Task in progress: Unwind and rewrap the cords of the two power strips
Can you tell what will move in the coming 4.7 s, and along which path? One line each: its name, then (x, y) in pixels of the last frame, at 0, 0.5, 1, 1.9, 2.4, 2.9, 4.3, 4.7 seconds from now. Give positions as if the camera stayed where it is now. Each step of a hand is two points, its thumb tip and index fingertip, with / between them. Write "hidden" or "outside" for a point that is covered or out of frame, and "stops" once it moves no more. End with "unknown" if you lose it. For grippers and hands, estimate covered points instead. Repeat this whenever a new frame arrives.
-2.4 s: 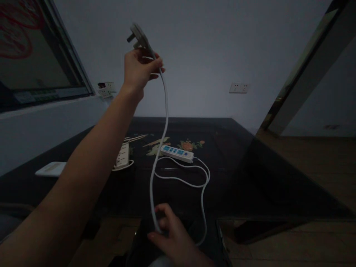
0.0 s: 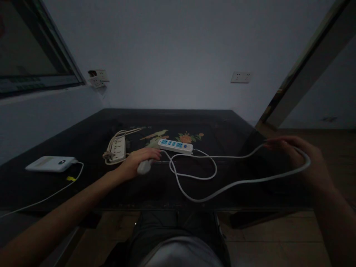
white power strip with blue sockets and cord: (176, 146) (176, 146) (176, 146) (176, 146) (177, 143) (163, 127) (162, 136) (178, 148)
left hand: (154, 162)/(159, 161) (164, 192)/(170, 196) (156, 177)/(161, 182) (161, 159)/(169, 158) (174, 150)/(171, 141) (167, 130)/(166, 131) (154, 136)/(174, 137) (176, 154)/(180, 140)
right hand: (277, 143)/(271, 143) (250, 159)/(244, 158) (262, 166)/(249, 156) (205, 164)/(200, 160) (202, 159)/(199, 158) (205, 150)/(201, 148) (169, 133)/(172, 126) (169, 133)/(170, 128)

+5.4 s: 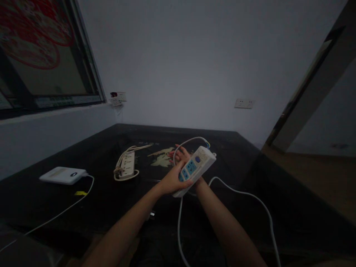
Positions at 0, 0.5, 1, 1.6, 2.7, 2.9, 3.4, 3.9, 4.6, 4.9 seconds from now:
white power strip with blue sockets and cord: (194, 171) (177, 154) (175, 162) (175, 162) (177, 172) (177, 176) (175, 171) (178, 162) (170, 164) (170, 164)
left hand: (194, 182)/(193, 162) (181, 162)/(176, 153) (179, 160)/(174, 152) (180, 159)/(177, 155) (181, 172)/(184, 169) (180, 178)/(184, 174) (182, 169)/(182, 166) (180, 162)/(178, 153) (167, 149)/(179, 157) (166, 150)/(180, 156)
right hand: (180, 153)/(179, 146) (174, 162)/(174, 163) (182, 161)/(178, 162) (185, 159)/(182, 161) (199, 156)/(198, 152) (207, 149)/(203, 149) (213, 147)/(210, 148) (182, 159)/(178, 159) (187, 159)/(185, 160) (188, 158)/(188, 160)

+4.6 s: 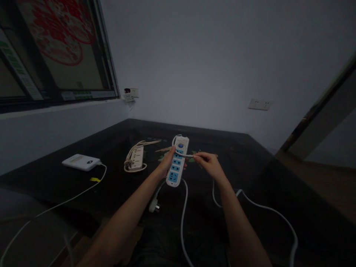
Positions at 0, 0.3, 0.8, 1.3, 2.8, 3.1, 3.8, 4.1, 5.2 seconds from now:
white power strip with blue sockets and cord: (177, 161) (178, 161) (179, 163) (178, 165) (179, 162) (178, 162) (180, 163) (180, 168) (179, 171)
left hand: (176, 146)/(186, 154) (174, 146)/(187, 154) (175, 146)/(188, 156) (177, 147)/(187, 159) (178, 147)/(184, 152) (179, 148)/(182, 151) (175, 148)/(188, 154) (176, 150)/(191, 164) (177, 153)/(188, 172)
right hand: (194, 157)/(192, 158) (196, 156)/(196, 159) (197, 155)/(197, 157) (201, 152)/(200, 154) (194, 154)/(195, 158) (195, 154)/(195, 157) (198, 155)/(196, 163) (200, 161)/(198, 170) (194, 168)/(199, 173)

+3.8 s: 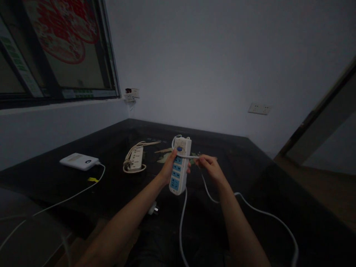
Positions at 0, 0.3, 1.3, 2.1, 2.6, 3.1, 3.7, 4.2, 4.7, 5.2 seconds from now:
white power strip with blue sockets and cord: (180, 165) (181, 170) (180, 174) (185, 182) (181, 176) (183, 172) (184, 171) (184, 170) (184, 172) (180, 171)
left hand: (176, 149)/(188, 156) (177, 152)/(192, 166) (178, 155)/(189, 175) (196, 175)/(196, 179) (191, 163)/(191, 165) (191, 159)/(191, 160) (192, 162)/(191, 160) (193, 164)/(190, 161) (187, 163)/(191, 164) (175, 151)/(191, 159)
right hand: (199, 157)/(196, 165) (201, 164)/(198, 172) (194, 171)/(199, 176) (190, 162)/(194, 159) (181, 157)/(183, 160) (193, 163)/(187, 158) (197, 165)/(196, 165) (197, 165)/(200, 168) (198, 167)/(200, 171) (198, 170)/(198, 174)

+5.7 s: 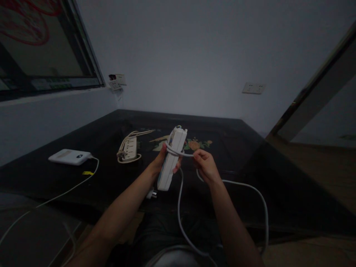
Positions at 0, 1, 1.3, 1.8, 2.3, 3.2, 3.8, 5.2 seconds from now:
white power strip with blue sockets and cord: (172, 158) (178, 157) (182, 160) (194, 144) (199, 149) (173, 129) (167, 130) (178, 127)
left hand: (164, 143)/(187, 144) (184, 146)/(186, 146) (188, 148)/(188, 145) (191, 153)/(191, 149) (190, 158)/(192, 155) (169, 137)/(177, 135) (166, 135)/(174, 134) (171, 136)/(180, 135)
right hand: (193, 154)/(194, 159) (191, 153)/(190, 148) (186, 154)/(188, 152) (208, 142)/(213, 137) (227, 124)/(225, 126) (194, 156)/(196, 162) (180, 176)/(183, 186) (213, 152)/(213, 154)

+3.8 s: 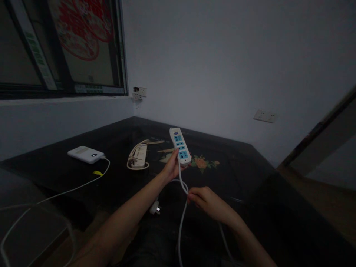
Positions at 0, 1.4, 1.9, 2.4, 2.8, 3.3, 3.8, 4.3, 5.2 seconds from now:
white power strip with blue sockets and cord: (180, 145) (192, 144) (191, 143) (214, 175) (215, 192) (212, 184) (212, 179) (203, 163) (204, 159)
left hand: (178, 149)/(186, 149) (183, 152)/(192, 152) (182, 150)/(191, 152) (193, 165)/(200, 175) (204, 184)/(203, 178) (203, 178)/(204, 177) (201, 176)/(197, 175) (194, 163)/(192, 167) (194, 161)/(197, 164)
right hand: (188, 195)/(190, 206) (225, 176)/(224, 178) (227, 171)/(227, 173) (211, 181)/(215, 186) (207, 169)/(212, 174) (200, 165)/(203, 167) (210, 163)/(218, 166) (204, 168)/(204, 173) (198, 178)/(196, 177)

